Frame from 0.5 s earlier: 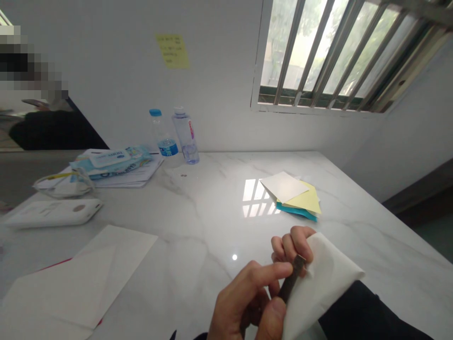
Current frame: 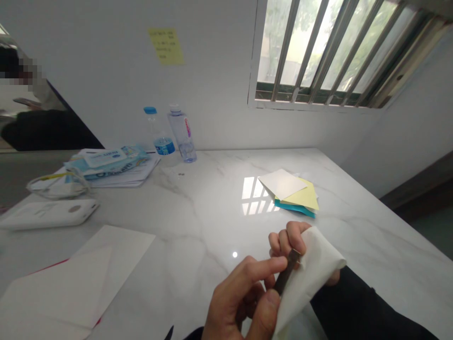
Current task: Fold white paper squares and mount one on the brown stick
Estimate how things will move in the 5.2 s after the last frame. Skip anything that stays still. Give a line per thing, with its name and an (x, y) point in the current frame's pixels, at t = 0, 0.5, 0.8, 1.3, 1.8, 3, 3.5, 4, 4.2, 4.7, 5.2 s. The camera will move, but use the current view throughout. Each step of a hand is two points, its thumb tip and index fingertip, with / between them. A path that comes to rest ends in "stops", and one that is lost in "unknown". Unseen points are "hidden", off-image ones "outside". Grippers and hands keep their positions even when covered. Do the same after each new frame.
white paper square: (310, 271) (286, 265) (279, 259) (274, 247) (273, 245) (251, 190) (253, 195) (250, 188) (248, 187) (199, 156) (207, 174)
long brown stick: hidden (271, 272) (248, 321) (244, 310) (243, 312) (220, 221) (220, 220) (220, 215) (217, 215) (221, 243) (227, 256)
small metal pin: hidden hidden hidden hidden hidden (251, 189) (253, 194) (251, 187) (248, 185) (201, 156) (208, 175)
right hand: (310, 264)/(305, 259) (290, 253)/(289, 247) (284, 251)/(285, 245) (282, 243)/(280, 231) (278, 240)/(275, 226) (284, 192)/(284, 167) (281, 199)/(274, 174) (262, 227)/(248, 213) (256, 237)/(238, 220) (225, 264)/(216, 262) (231, 286)/(231, 278)

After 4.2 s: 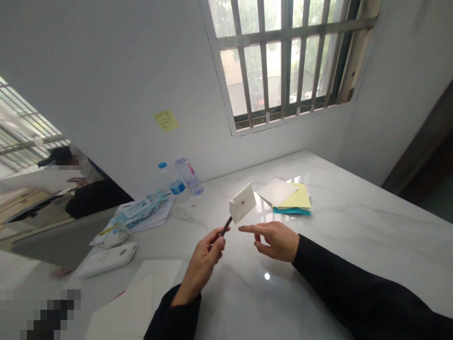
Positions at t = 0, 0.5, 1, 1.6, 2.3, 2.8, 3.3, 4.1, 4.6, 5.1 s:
white paper square: (243, 203) (202, 189) (211, 201) (203, 200) (214, 206) (246, 215) (256, 229) stops
long brown stick: (224, 230) (232, 252) (238, 261) (237, 243) (238, 273) (230, 235) (235, 247) (241, 246) stops
small metal pin: (243, 201) (203, 189) (211, 202) (213, 204) (215, 205) (235, 217) (257, 229) hidden hidden hidden
left hand: (226, 235)/(229, 228) (216, 230)/(218, 220) (218, 231)/(218, 223) (238, 244)/(240, 239) (226, 235)/(234, 229) (231, 244)/(238, 237) (235, 249)/(243, 254) (243, 249)/(247, 254) (244, 246)/(248, 240) (243, 245)/(246, 241)
right hand: (259, 242)/(241, 231) (236, 267)/(231, 269) (243, 283)/(246, 280) (245, 279)/(252, 265) (245, 302)/(249, 289) (256, 256)/(254, 242) (261, 224)/(258, 217) (259, 230)/(258, 223) stops

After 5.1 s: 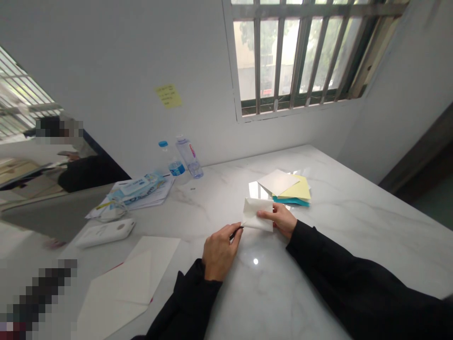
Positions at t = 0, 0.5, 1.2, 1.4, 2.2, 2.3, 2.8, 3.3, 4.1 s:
white paper square: (257, 214) (259, 216) (258, 216) (258, 217) (248, 224) (249, 227) (253, 228) (252, 244) (252, 243)
long brown stick: (237, 231) (238, 233) (237, 234) (236, 234) (197, 233) (201, 233) (205, 233) (210, 242) (208, 235)
left hand: (240, 229)/(243, 226) (241, 232)/(244, 227) (241, 230)/(244, 228) (241, 230)/(244, 229) (227, 226)/(231, 222) (230, 228)/(235, 225) (231, 234)/(240, 230) (247, 237)/(248, 235) (249, 235)/(251, 233)
right hand: (257, 214)/(256, 210) (258, 217)/(257, 212) (258, 217)/(256, 211) (258, 217)/(256, 211) (263, 206)/(262, 206) (259, 216)/(257, 216) (259, 228)/(258, 230) (252, 233)/(253, 234) (253, 233)/(253, 234)

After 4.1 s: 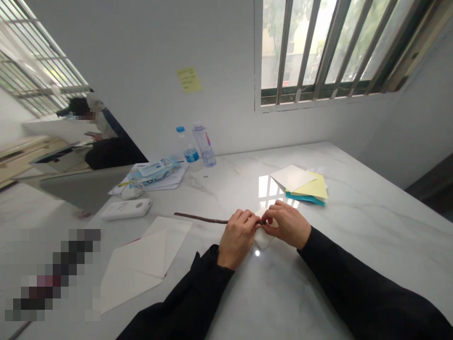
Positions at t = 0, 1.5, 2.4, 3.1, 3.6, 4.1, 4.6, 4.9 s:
white paper square: (262, 234) (252, 201) (255, 215) (257, 227) (257, 228) (258, 217) (254, 208) (258, 211)
long brown stick: (219, 221) (224, 213) (205, 238) (204, 245) (195, 241) stops
left hand: (260, 226)/(261, 224) (241, 205)/(246, 197) (249, 214)/(251, 217) (247, 212)/(250, 213) (230, 211)/(239, 201) (245, 217)/(251, 216) (249, 211)/(248, 211) (262, 225)/(263, 214)
right hand: (263, 225)/(263, 225) (279, 200)/(276, 191) (270, 209)/(265, 208) (272, 212)/(266, 211) (263, 225)/(262, 215) (270, 212)/(266, 209) (264, 213)/(264, 212) (261, 216)/(265, 214)

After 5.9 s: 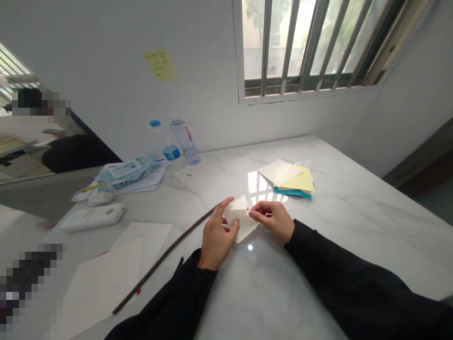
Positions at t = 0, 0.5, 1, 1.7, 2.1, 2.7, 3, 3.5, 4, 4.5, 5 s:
white paper square: (241, 219) (247, 229) (250, 235) (249, 246) (247, 246) (247, 251) (247, 228) (245, 225) (242, 214) (242, 215) (239, 212)
small metal pin: (248, 211) (248, 220) (248, 220) (247, 225) (249, 230) (251, 227) (260, 204) (259, 183) stops
left hand: (238, 220)/(236, 201) (242, 219)/(243, 214) (243, 224)/(248, 224) (248, 225)/(247, 231) (249, 227)/(247, 233) (247, 230)/(245, 236) (242, 223)/(241, 215) (236, 216)/(234, 207) (241, 221)/(229, 193) (238, 219)/(237, 202) (237, 216)/(233, 203)
right hand: (249, 214)/(251, 217) (251, 222)/(246, 216) (252, 221)/(248, 219) (252, 232)/(247, 223) (253, 236)/(247, 223) (256, 231)/(251, 225) (264, 209)/(258, 207) (253, 228)/(247, 206) (257, 216)/(252, 216) (254, 219)/(248, 212) (251, 231)/(246, 223)

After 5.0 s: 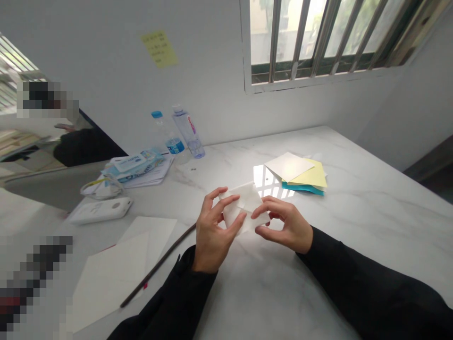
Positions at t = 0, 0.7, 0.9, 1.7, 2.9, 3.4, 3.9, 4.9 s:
white paper square: (246, 208) (251, 209) (251, 209) (251, 210) (251, 206) (246, 202) (240, 203) (252, 217)
left hand: (244, 213)/(240, 198) (240, 214)/(247, 201) (242, 215)/(246, 201) (240, 214)/(243, 201) (243, 208)/(238, 200) (231, 201)/(235, 207) (221, 200)/(239, 197) (235, 211)/(232, 193)
right hand: (259, 229)/(253, 220) (261, 216)/(258, 210) (261, 217)/(258, 210) (262, 218)/(257, 209) (260, 213)/(266, 181) (269, 190)/(265, 201) (261, 216)/(246, 209) (265, 200)/(263, 200)

